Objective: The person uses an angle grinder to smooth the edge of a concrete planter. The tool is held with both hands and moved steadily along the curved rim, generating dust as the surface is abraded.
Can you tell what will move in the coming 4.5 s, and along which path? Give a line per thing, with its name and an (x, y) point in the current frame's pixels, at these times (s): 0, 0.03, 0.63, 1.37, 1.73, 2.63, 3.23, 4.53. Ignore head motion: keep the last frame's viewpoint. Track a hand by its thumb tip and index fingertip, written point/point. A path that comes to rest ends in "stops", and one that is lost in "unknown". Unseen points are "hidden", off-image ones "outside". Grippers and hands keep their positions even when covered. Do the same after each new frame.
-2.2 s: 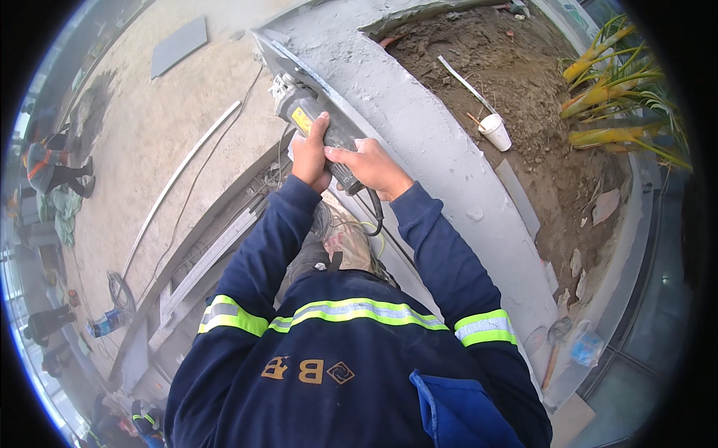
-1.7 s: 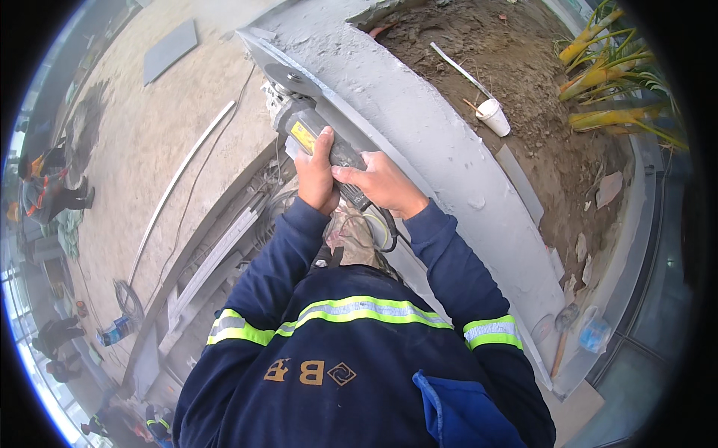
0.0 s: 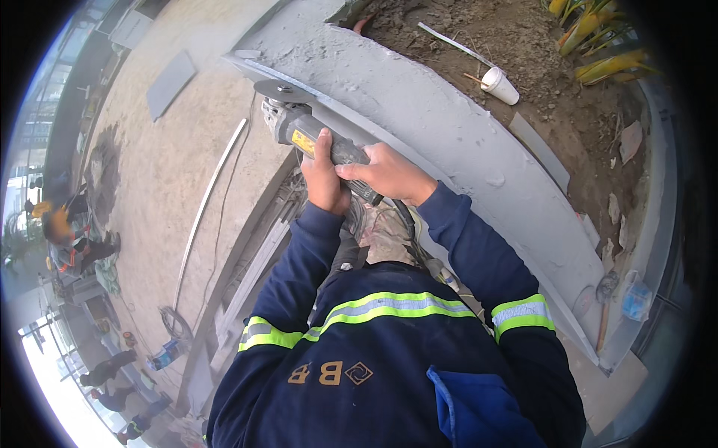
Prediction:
left hand: (324, 134)/(332, 130) (322, 131)/(330, 127) (319, 133)/(341, 132) (322, 140)/(341, 141) (312, 128)/(336, 132) (321, 138)/(341, 136) (327, 145)/(349, 146) (317, 127)/(336, 130)
right hand: (340, 172)/(343, 158) (337, 168)/(341, 155) (344, 174)/(347, 160) (349, 181)/(350, 162) (335, 168)/(337, 155) (344, 177)/(348, 166) (351, 186)/(352, 168) (337, 167)/(340, 156)

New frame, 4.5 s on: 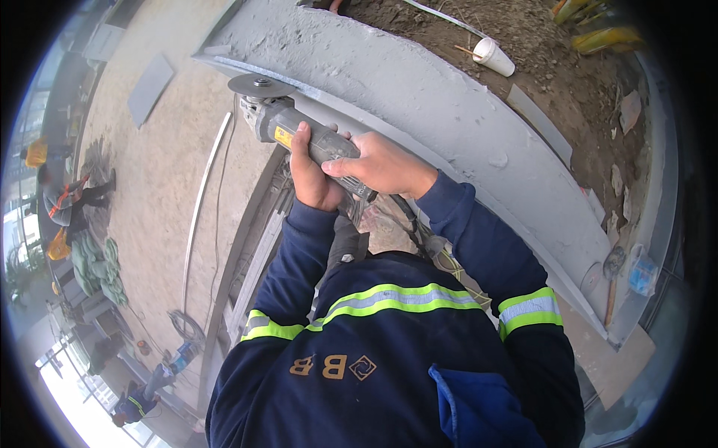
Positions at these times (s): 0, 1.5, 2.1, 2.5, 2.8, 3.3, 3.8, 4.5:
gray angle grinder with yellow label: (296, 129) (310, 143) (312, 142) (302, 132) (299, 131) (305, 135) (317, 147) (309, 137)
left hand: (300, 125)/(321, 124) (317, 143)/(338, 139) (317, 142)/(337, 140) (307, 131)/(327, 127) (301, 128)/(325, 128) (310, 133)/(332, 133) (323, 150)/(345, 147) (314, 138)/(339, 138)
right hand: (326, 168)/(329, 153) (346, 187)/(345, 168) (346, 189)/(346, 173) (334, 174)/(335, 157) (329, 173)/(331, 157) (339, 179)/(337, 159) (356, 198)/(354, 179) (344, 182)/(345, 166)

